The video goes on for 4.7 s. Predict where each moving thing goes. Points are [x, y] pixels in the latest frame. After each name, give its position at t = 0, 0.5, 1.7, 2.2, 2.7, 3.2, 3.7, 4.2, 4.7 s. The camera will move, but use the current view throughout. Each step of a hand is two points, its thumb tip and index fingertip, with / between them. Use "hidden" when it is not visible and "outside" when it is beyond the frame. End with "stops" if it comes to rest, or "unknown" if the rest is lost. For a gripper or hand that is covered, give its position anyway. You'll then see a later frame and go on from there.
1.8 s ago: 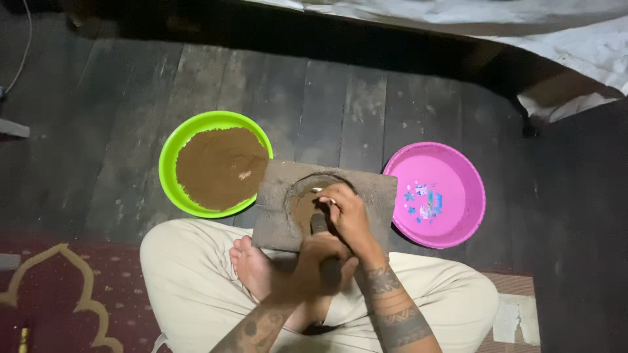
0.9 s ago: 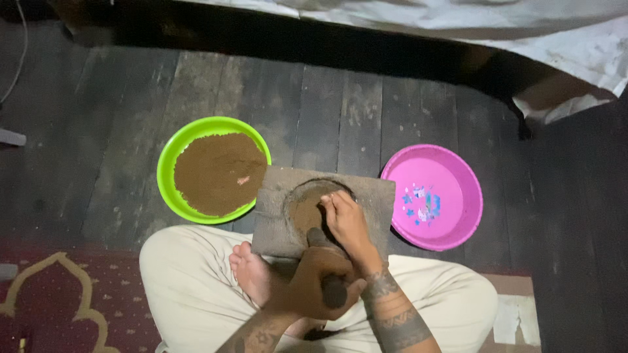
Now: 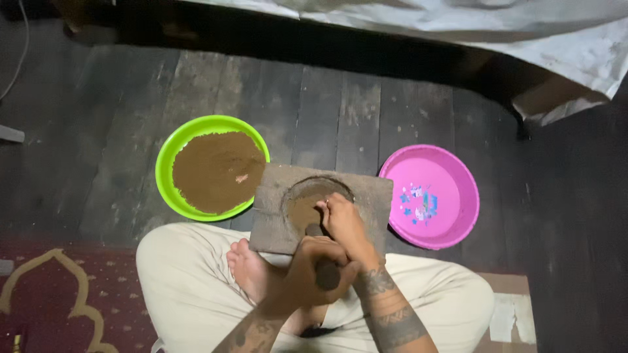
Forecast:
dark stone pestle: [326, 270] [331, 270] [326, 278] [323, 274] [314, 265] [316, 261] [322, 267] [329, 264] [332, 274]
small metal spoon: [321, 205] [309, 210] [315, 204] [321, 202] [316, 205] [323, 202] [318, 201] [326, 199] [321, 194]
left hand: [361, 265]/[335, 276] [363, 271]/[338, 278] [363, 277]/[338, 288] [358, 270]/[337, 281] [348, 259]/[325, 274] [349, 257]/[321, 272] [352, 265]/[331, 275] [362, 264]/[339, 271] [362, 272]/[340, 277]
right hand: [319, 203]/[325, 211] [313, 210]/[310, 216] [319, 202]/[314, 209] [322, 199]/[323, 205] [319, 204]/[312, 207] [326, 200]/[327, 205] [323, 203]/[317, 208] [333, 196]/[327, 199] [328, 196]/[320, 199]

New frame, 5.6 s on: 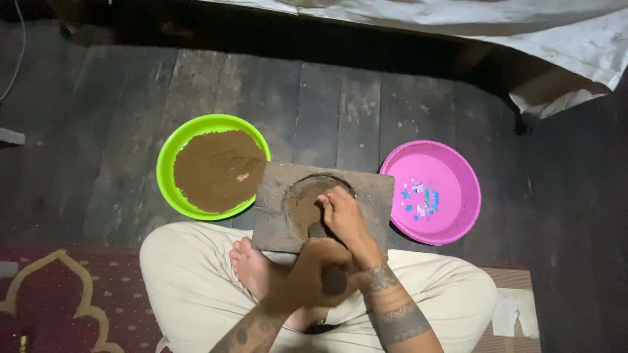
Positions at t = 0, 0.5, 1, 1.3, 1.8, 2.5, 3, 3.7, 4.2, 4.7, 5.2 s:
dark stone pestle: [332, 275] [329, 279] [339, 267] [336, 267] [320, 263] [333, 265] [331, 269] [326, 266] [331, 280] [329, 273] [334, 267]
left hand: [370, 276]/[334, 280] [366, 275]/[343, 277] [373, 269]/[348, 276] [366, 265]/[341, 272] [351, 260]/[326, 271] [361, 260]/[338, 271] [361, 267]/[338, 274] [362, 259]/[341, 274] [367, 278]/[331, 283] [365, 270]/[341, 277] [365, 264]/[340, 273]
right hand: [322, 197]/[324, 206] [310, 203]/[311, 206] [326, 196]/[324, 206] [329, 190]/[322, 193] [337, 194]/[327, 194] [328, 198]/[324, 200] [322, 203]/[312, 209] [325, 195]/[329, 204] [316, 203]/[311, 210] [328, 210]/[308, 203] [316, 200]/[309, 206]

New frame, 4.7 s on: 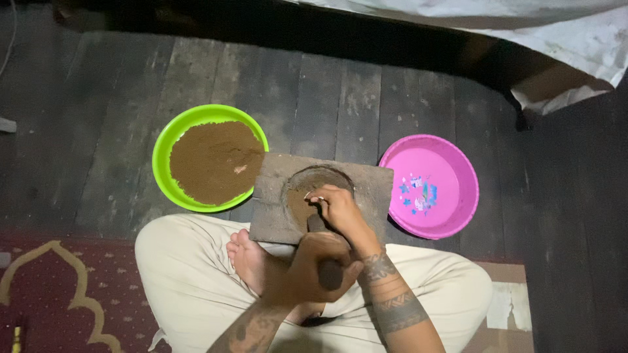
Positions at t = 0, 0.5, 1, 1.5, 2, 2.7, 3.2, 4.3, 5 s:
dark stone pestle: [329, 270] [334, 264] [327, 267] [333, 265] [333, 265] [320, 272] [324, 274] [318, 268] [315, 253]
small metal spoon: [310, 198] [312, 200] [310, 203] [315, 195] [319, 191] [311, 201] [320, 194] [321, 192] [325, 187]
left hand: [365, 266]/[340, 273] [365, 261]/[339, 269] [360, 260]/[336, 280] [361, 262]/[338, 269] [361, 261]/[342, 268] [356, 267]/[331, 280] [359, 269]/[337, 278] [355, 263]/[332, 275] [346, 248]/[321, 262]
right hand: [328, 205]/[307, 198] [316, 195]/[308, 201] [315, 197]/[308, 204] [318, 193]/[314, 197] [323, 191]/[320, 194] [314, 195]/[314, 203] [320, 192]/[328, 204] [323, 192]/[324, 197] [332, 188]/[329, 191]

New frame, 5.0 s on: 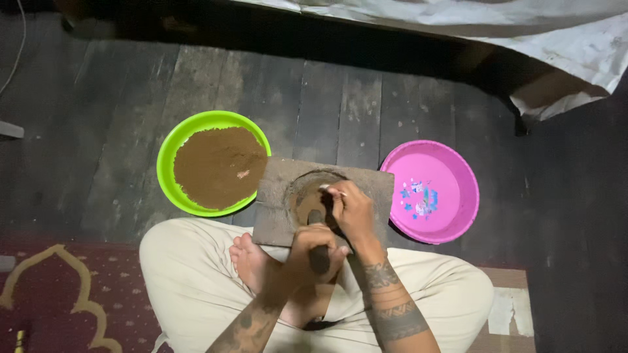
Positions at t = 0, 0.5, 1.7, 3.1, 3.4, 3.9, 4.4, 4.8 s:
dark stone pestle: [318, 254] [328, 260] [328, 263] [328, 271] [310, 258] [287, 247] [288, 247] [290, 252]
small metal spoon: [327, 188] [327, 189] [318, 186] [329, 199] [332, 209] [334, 197] [323, 199] [325, 190]
left hand: [348, 249]/[324, 262] [359, 257]/[331, 267] [357, 258]/[332, 267] [353, 268]/[332, 273] [338, 252]/[317, 263] [316, 231]/[297, 251] [316, 230]/[299, 254] [320, 237]/[301, 256]
right hand: [334, 189]/[331, 192] [334, 187]/[331, 190] [328, 191]/[322, 194] [333, 199]/[330, 202] [332, 207]/[337, 212] [336, 189]/[340, 193] [325, 200]/[325, 203] [331, 187]/[331, 185]

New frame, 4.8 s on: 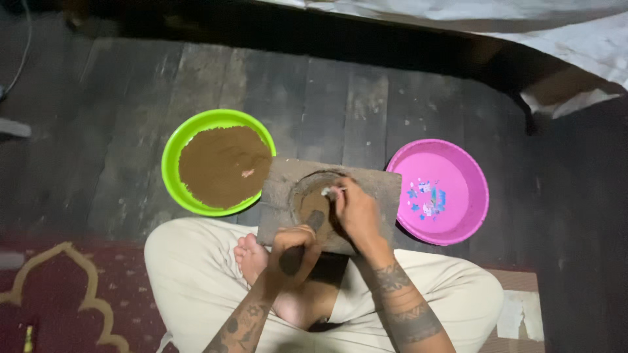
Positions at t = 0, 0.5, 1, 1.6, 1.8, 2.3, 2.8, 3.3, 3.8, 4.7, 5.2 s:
dark stone pestle: [293, 256] [294, 256] [295, 258] [315, 254] [313, 255] [318, 254] [322, 256] [327, 261] [322, 261] [324, 270] [327, 274]
left hand: [324, 242]/[304, 261] [322, 244]/[305, 258] [323, 246]/[304, 261] [345, 247]/[325, 258] [346, 245]/[321, 262] [348, 245]/[327, 263] [351, 248]/[328, 265] [359, 255]/[336, 270] [351, 250]/[329, 267] [364, 264]/[335, 278] [363, 266]/[341, 277]
right hand: [335, 189]/[336, 187] [345, 185]/[342, 184] [329, 196]/[323, 199] [345, 185]/[336, 188] [327, 194]/[322, 199] [338, 200]/[324, 196] [341, 189]/[332, 188] [336, 185]/[330, 189] [337, 184]/[331, 185] [327, 187]/[331, 196] [330, 188]/[332, 195]

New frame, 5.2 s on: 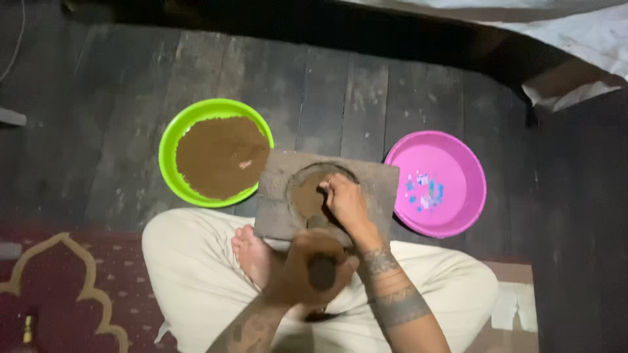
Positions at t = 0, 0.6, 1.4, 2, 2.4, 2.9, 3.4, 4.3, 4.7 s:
dark stone pestle: [321, 267] [321, 268] [315, 255] [330, 266] [329, 268] [326, 274] [325, 258] [316, 253] [312, 251]
left hand: [356, 259]/[335, 270] [358, 262]/[334, 275] [347, 250]/[326, 262] [360, 262]/[339, 275] [365, 265]/[340, 272] [362, 271]/[338, 281] [359, 257]/[339, 264] [344, 247]/[325, 262] [341, 243]/[323, 254]

